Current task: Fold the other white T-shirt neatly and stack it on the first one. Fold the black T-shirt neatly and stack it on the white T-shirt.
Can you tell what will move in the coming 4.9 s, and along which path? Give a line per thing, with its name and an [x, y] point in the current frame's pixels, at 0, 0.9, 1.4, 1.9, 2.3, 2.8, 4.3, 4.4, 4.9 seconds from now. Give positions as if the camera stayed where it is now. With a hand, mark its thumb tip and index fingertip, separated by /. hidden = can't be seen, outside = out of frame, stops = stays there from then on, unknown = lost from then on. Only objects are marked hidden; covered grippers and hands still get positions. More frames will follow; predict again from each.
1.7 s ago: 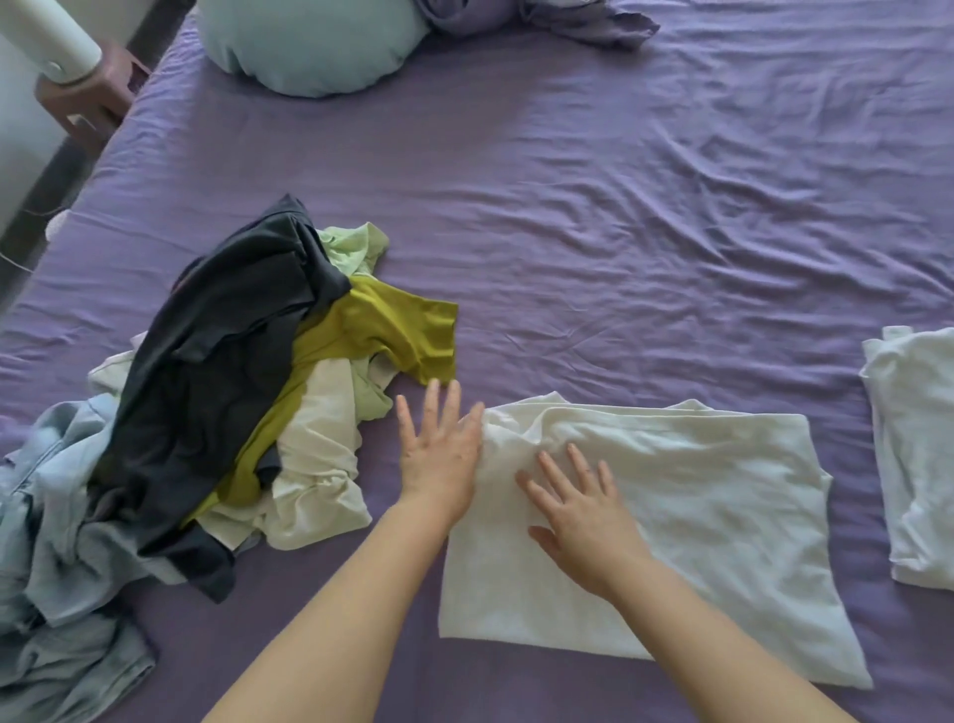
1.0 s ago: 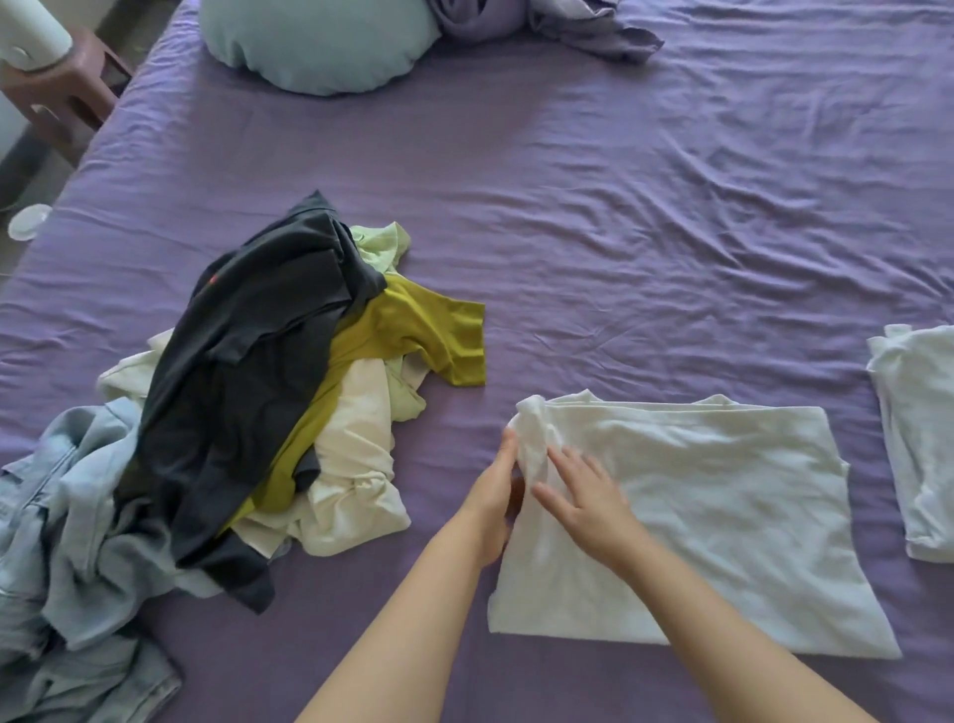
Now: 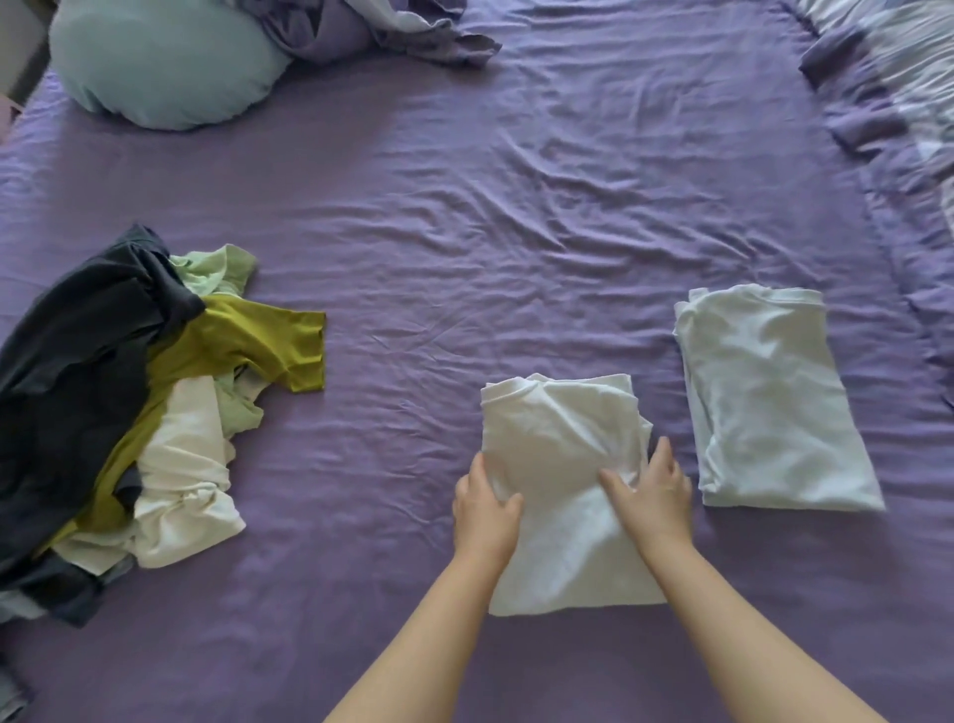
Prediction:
white T-shirt: [569, 495] [813, 373] [782, 400] [791, 414] stops
left hand: [519, 491]/[483, 450] [733, 353]/[742, 323] [728, 439]/[700, 419] [637, 483]/[614, 471] [420, 546]/[413, 534] [60, 545]/[79, 535] unknown
right hand: [601, 473]/[658, 444] [879, 353]/[883, 322] [841, 432]/[871, 396] [721, 524]/[713, 466] [509, 520]/[507, 485] [166, 512]/[187, 488] unknown

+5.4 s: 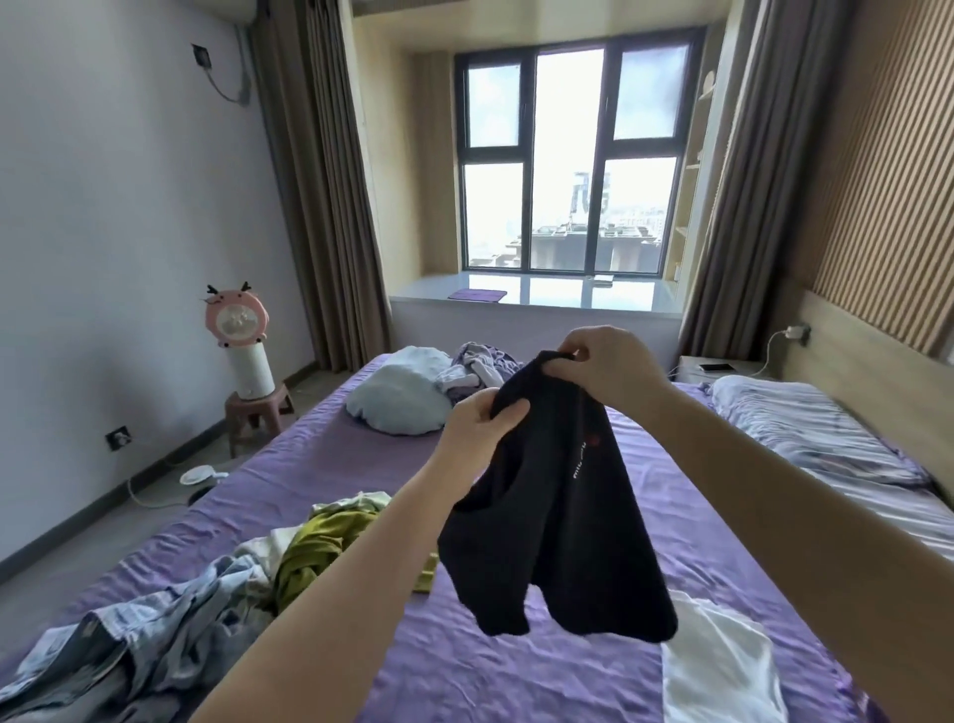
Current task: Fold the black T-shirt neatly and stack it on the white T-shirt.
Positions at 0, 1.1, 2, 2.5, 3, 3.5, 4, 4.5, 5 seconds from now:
black T-shirt: [559, 514] [501, 551] [463, 653] [388, 684] outside outside [495, 672] [499, 656] [504, 664]
left hand: [525, 407]/[526, 408] [405, 507]/[407, 514] [363, 473]/[366, 478] [334, 532]/[316, 568] [405, 637]/[400, 640] [432, 642]/[434, 641] [456, 568]/[449, 573] [492, 582]/[495, 569] [572, 658]/[575, 623]
right hand: [546, 367]/[559, 368] [569, 388]/[565, 402] [586, 477]/[578, 483] [528, 591]/[528, 596] [561, 690]/[556, 688] [573, 682]/[569, 679] [572, 601]/[573, 602] [572, 601]/[588, 597] [601, 629]/[608, 627]

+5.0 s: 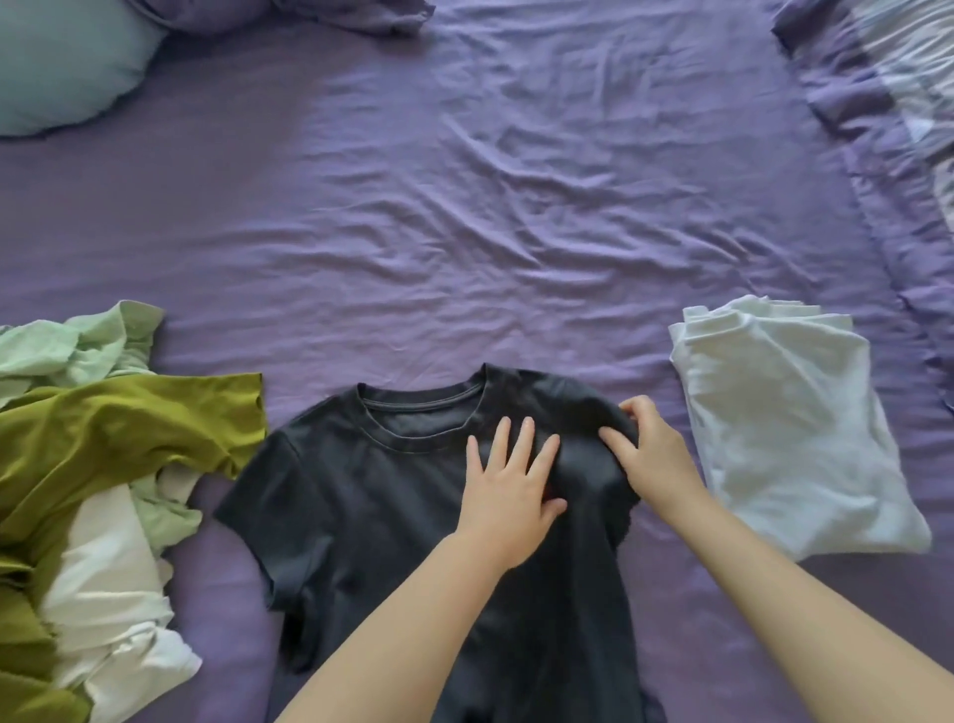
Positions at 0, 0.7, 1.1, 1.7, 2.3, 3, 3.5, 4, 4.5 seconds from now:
black T-shirt: [455, 552] [470, 546] [434, 564] [418, 562] [436, 586] [420, 635] [438, 639] [442, 631] [440, 620]
left hand: [562, 490]/[553, 426] [349, 569]/[331, 512] [266, 522]/[235, 524] [229, 513]/[233, 514] outside/[279, 712] outside outside outside/[501, 714] outside
right hand: [602, 428]/[615, 424] [420, 605]/[414, 544] [337, 609]/[318, 552] [282, 580]/[284, 506] outside/[350, 716] outside outside outside outside/[563, 722]

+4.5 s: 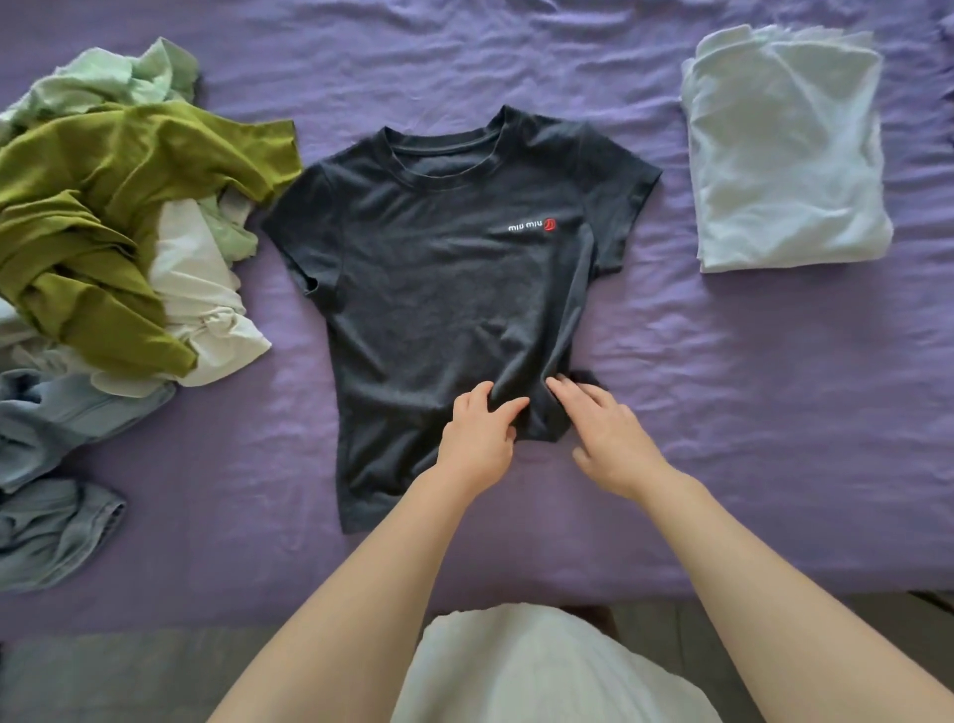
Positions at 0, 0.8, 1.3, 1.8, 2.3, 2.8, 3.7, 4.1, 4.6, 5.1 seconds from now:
black T-shirt: [455, 306] [468, 327] [463, 328] [472, 330] [476, 323] [496, 291] [497, 261] [467, 284] [462, 289] [450, 285]
left hand: [507, 421]/[520, 391] [483, 481]/[498, 453] [503, 425]/[511, 398] [559, 335]/[584, 282] [590, 291]/[572, 269] [550, 162]/[568, 102] [510, 113]/[541, 144] [420, 207]/[418, 198] [296, 241]/[262, 247] [346, 206]/[349, 183]
right hand: [581, 444]/[550, 380] [631, 497]/[626, 444] [563, 414]/[550, 371] [609, 267]/[633, 238] [624, 224]/[649, 202] [619, 194]/[663, 136] [547, 200]/[576, 114] [509, 217]/[534, 176] [347, 260]/[336, 206] [386, 216]/[385, 185]

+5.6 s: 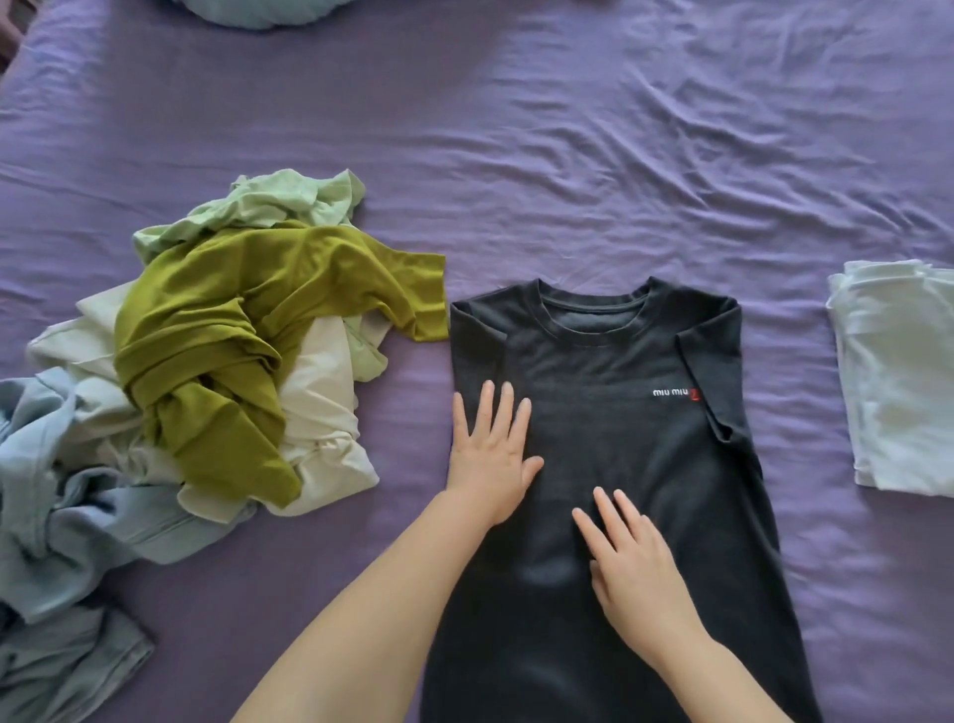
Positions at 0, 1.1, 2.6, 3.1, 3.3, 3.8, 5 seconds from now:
black T-shirt: [608, 499] [611, 504] [594, 391] [592, 391] [589, 394] [591, 389] [529, 390]
left hand: [540, 451]/[524, 392] outside [514, 297]/[503, 291] [664, 348]/[653, 336] [666, 324]/[660, 320] [680, 308]/[679, 320] [509, 366]/[464, 366]
right hand: [606, 600]/[589, 530] outside/[656, 713] [658, 390]/[656, 303] [685, 392]/[684, 341] [722, 362]/[712, 331] [706, 370]/[726, 334] [569, 382]/[589, 366]

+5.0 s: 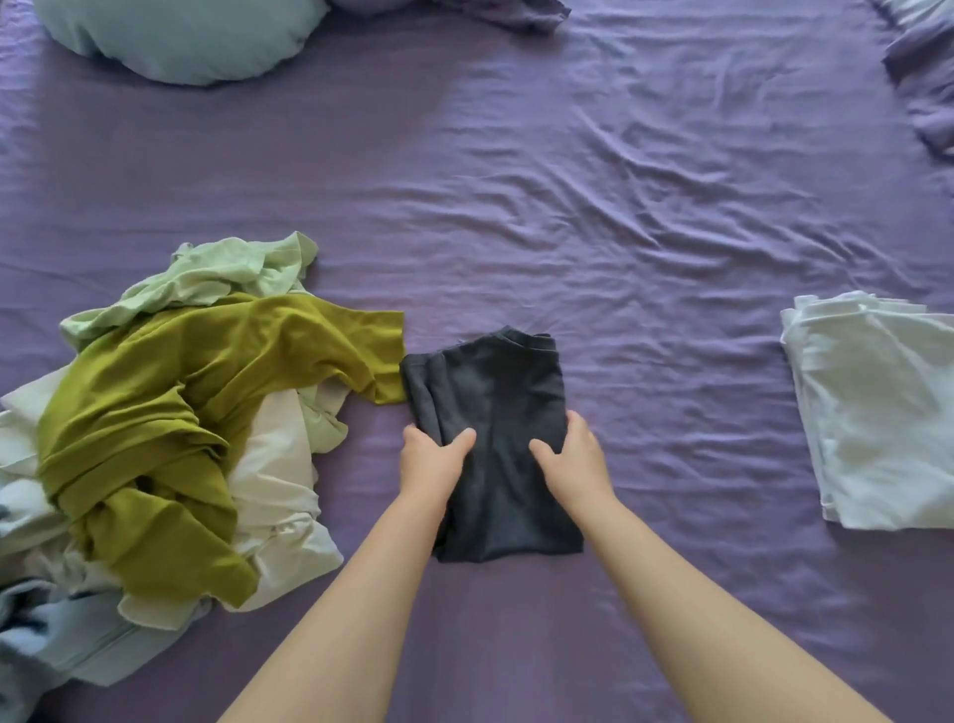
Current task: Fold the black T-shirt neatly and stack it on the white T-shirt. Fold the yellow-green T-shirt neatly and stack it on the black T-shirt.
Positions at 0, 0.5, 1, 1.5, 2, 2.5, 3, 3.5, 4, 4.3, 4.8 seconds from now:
black T-shirt: [495, 450] [682, 437] outside [894, 418] [910, 416] stops
yellow-green T-shirt: [171, 417] [171, 417] [171, 417] [171, 417] [171, 417] [171, 417] [171, 417] [230, 412] [143, 455] [163, 642] hidden
left hand: [472, 428]/[428, 427] [635, 398]/[630, 384] [941, 376]/[936, 339] [854, 461]/[794, 412] [802, 515]/[757, 490] [592, 594]/[559, 565] [243, 605]/[245, 576] [87, 465]/[50, 429] outside unknown
right hand: [534, 440]/[554, 420] [736, 413]/[726, 378] outside outside [939, 489]/[922, 441] [681, 566]/[658, 504] [363, 565]/[359, 508] [104, 466]/[128, 385] outside unknown

